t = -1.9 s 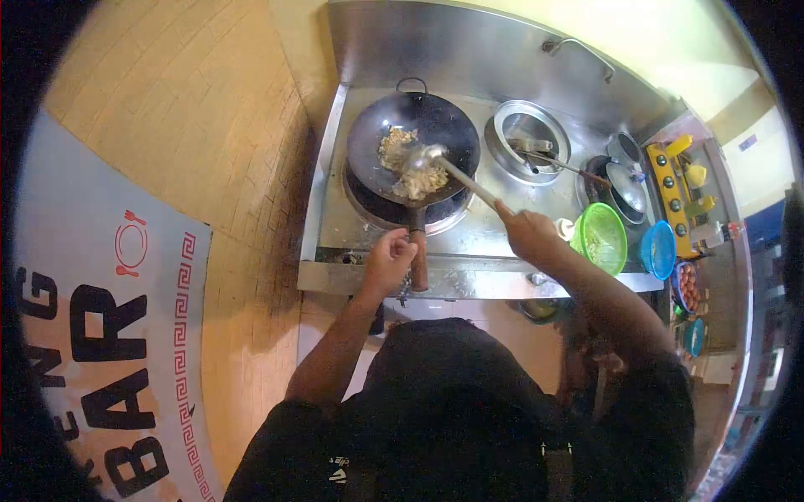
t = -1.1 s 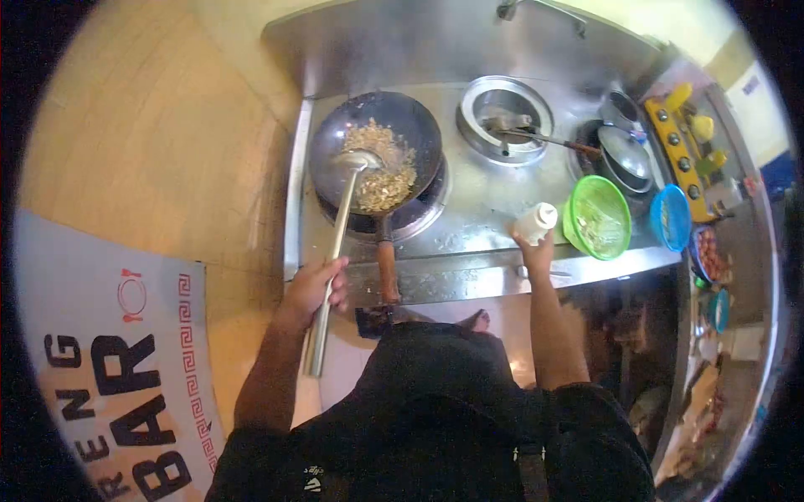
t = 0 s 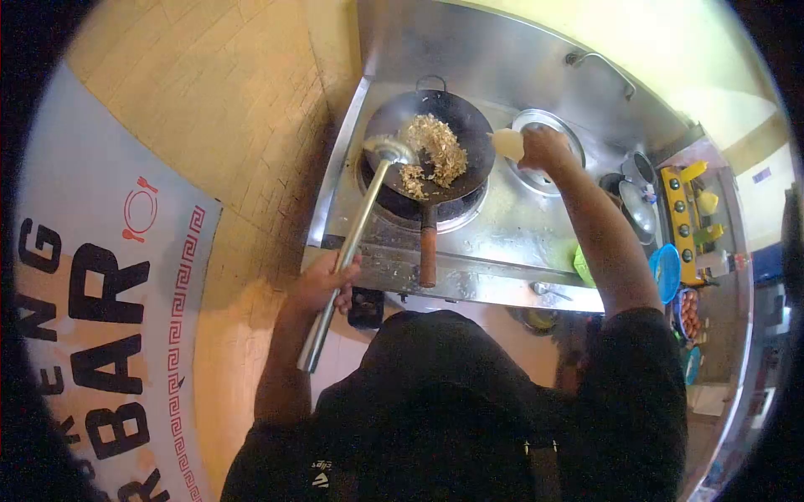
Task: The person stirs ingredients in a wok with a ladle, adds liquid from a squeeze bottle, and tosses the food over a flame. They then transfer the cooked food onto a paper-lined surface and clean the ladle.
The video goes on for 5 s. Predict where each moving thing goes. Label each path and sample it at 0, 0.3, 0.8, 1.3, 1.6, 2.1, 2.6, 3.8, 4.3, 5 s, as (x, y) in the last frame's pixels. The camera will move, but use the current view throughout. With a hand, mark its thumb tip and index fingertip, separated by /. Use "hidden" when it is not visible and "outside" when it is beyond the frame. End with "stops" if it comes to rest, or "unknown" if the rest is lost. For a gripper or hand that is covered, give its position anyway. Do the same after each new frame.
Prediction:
black wok with wooden handle: (428, 148) (428, 148) (428, 148) (429, 148) (429, 167) (424, 171) (429, 164) (426, 148) (426, 160) (426, 147)
long steel ladle: (361, 220) (373, 217) (441, 196) (456, 191) (486, 211) (507, 239) (497, 197) (459, 185) (468, 209) (486, 160)
white squeeze bottle: (510, 144) (533, 193) (567, 241) (561, 238) stops
left hand: (357, 267)/(358, 263) (374, 258)/(374, 259) (459, 213)/(453, 219) (445, 228)/(435, 233) (447, 270)/(443, 280) (428, 307)/(423, 315) (426, 264)/(427, 274) (412, 256)/(414, 251) (440, 267)/(438, 274) (423, 310)/(436, 304)
right hand: (528, 165)/(528, 142) (526, 203)/(541, 178) (545, 253)/(563, 244) (496, 249)/(492, 213) (552, 283)/(540, 247) (574, 308)/(561, 275) (571, 257)/(555, 227) (498, 235)/(491, 205) (518, 263)/(504, 230) (523, 223)/(518, 193)

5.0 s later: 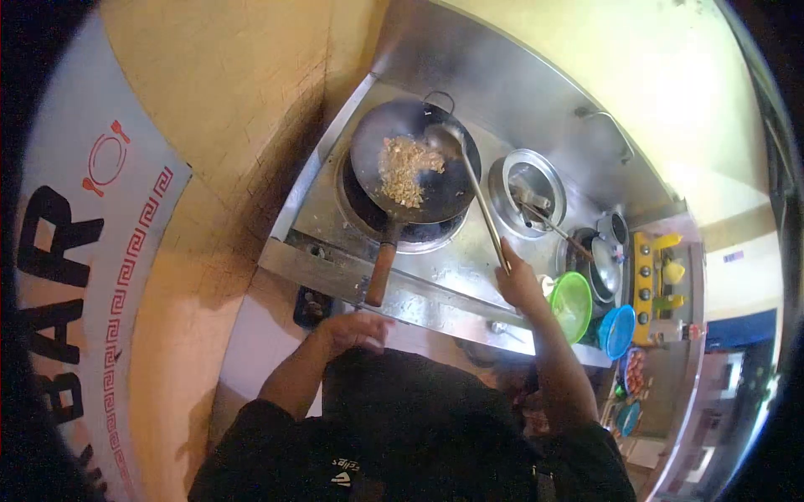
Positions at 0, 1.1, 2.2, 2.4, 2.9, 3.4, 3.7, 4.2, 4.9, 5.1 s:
long steel ladle: (479, 195) (453, 192) (451, 244) (469, 220) (463, 259) (440, 222) (442, 204) (432, 228) (474, 208) (466, 198)
left hand: (380, 331)/(393, 326) (394, 328)/(382, 333) (383, 318)/(395, 322) (412, 284)/(412, 285) (412, 275)/(410, 282) (346, 314)/(354, 326) (375, 325)/(376, 331) (390, 281)/(404, 293) (409, 279)/(405, 279) (402, 279)/(398, 277)
right hand: (500, 265)/(502, 235) (486, 249)/(479, 213) (488, 312)/(486, 278) (493, 287)/(492, 259) (502, 333)/(501, 296) (470, 288)/(467, 248) (471, 280)/(468, 241) (465, 302)/(466, 264) (508, 275)/(506, 242) (476, 261)/(484, 235)

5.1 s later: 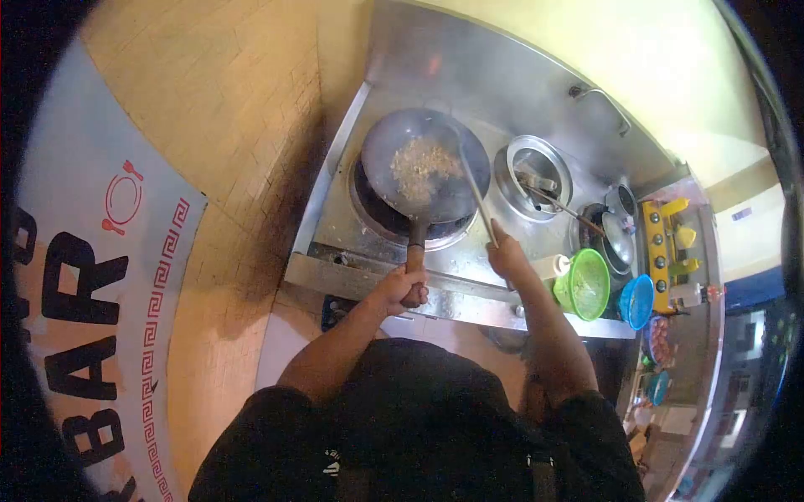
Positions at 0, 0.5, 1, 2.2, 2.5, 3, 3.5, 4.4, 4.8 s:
black wok with wooden handle: (426, 166) (423, 164) (430, 173) (629, 313) (644, 394) (656, 439) (659, 446) (656, 443) (660, 438)
long steel ladle: (476, 191) (476, 212) (481, 201) (650, 390) (640, 449) (647, 468) (637, 471) (639, 466) (625, 474)
left hand: (426, 276)/(422, 274) (421, 272)/(419, 272) (444, 269)/(440, 277) (561, 420)/(562, 410) (595, 440)/(596, 433) (629, 437)/(631, 432) (640, 437)/(642, 432) (639, 432)/(641, 426) (641, 429)/(643, 424)
right hand: (494, 250)/(497, 224) (514, 261)/(505, 232) (508, 262)/(501, 230) (608, 446)/(629, 427) (600, 487)/(616, 479) (617, 485)/(627, 485) (612, 484)/(621, 484) (613, 483)/(623, 482) (598, 493)/(609, 491)

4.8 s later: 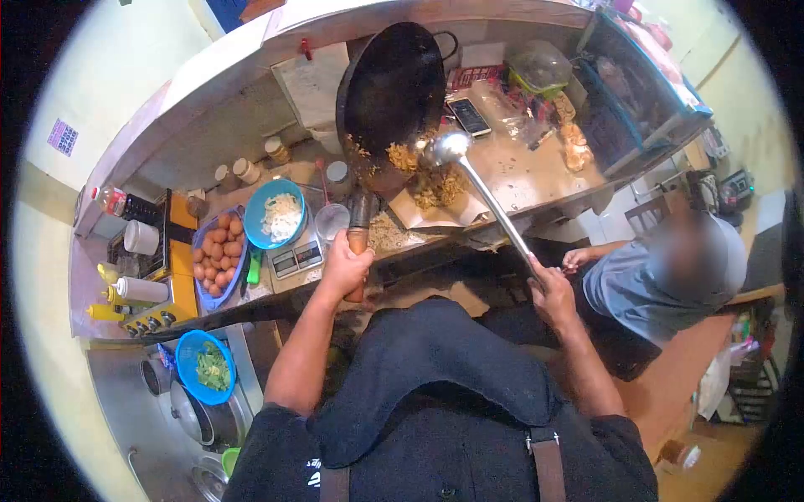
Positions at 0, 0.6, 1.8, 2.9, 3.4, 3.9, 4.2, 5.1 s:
black wok with wooden handle: (391, 110) (395, 104) (401, 106) (398, 96) (393, 104) (390, 82) (269, 123) outside
long steel ladle: (489, 200) (489, 188) (444, 194) (469, 180) (431, 164) (467, 207) (518, 286) outside
left hand: (371, 251)/(361, 237) (372, 250)/(361, 238) (372, 257)/(363, 241) (364, 245)/(357, 231) (365, 254)/(357, 239) (357, 249)/(345, 230) (294, 338)/(288, 316) outside
right hand: (533, 282)/(531, 254) (521, 267)/(522, 237) (493, 280)/(493, 247) (498, 273)/(505, 237) (477, 268)/(479, 229) (509, 296)/(511, 261) (522, 377)/(530, 339) outside

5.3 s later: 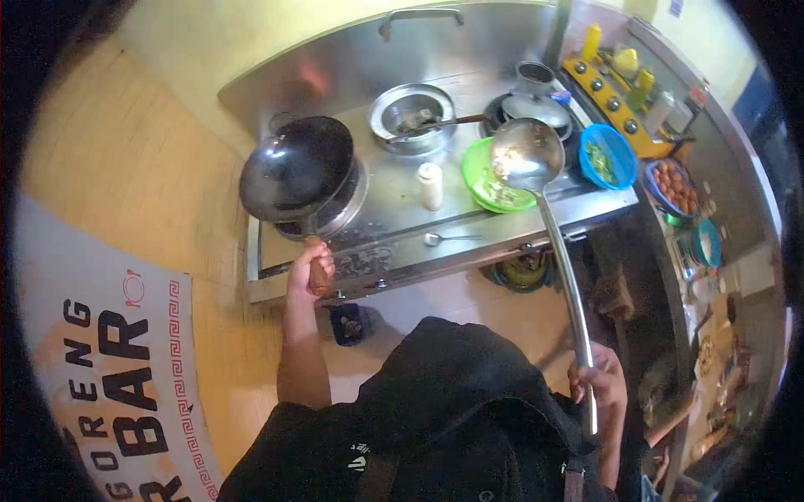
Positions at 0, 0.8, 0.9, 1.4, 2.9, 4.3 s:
long steel ladle: (560, 255) (311, 219) (293, 232) (337, 237) (489, 314) (349, 401)
small metal spoon: (450, 238) (450, 238) (450, 240) (454, 242) (563, 284) (364, 282)
left hand: (321, 248)/(324, 246) (312, 224)/(323, 219) (293, 241)/(300, 235) (313, 282)/(318, 271) (470, 329)/(469, 325) (376, 426)/(369, 421)
right hand: (581, 373)/(570, 349) (383, 260)/(386, 254) (427, 252)/(429, 241) (474, 258)/(472, 251) (579, 289)/(586, 284) (358, 280)/(352, 277)

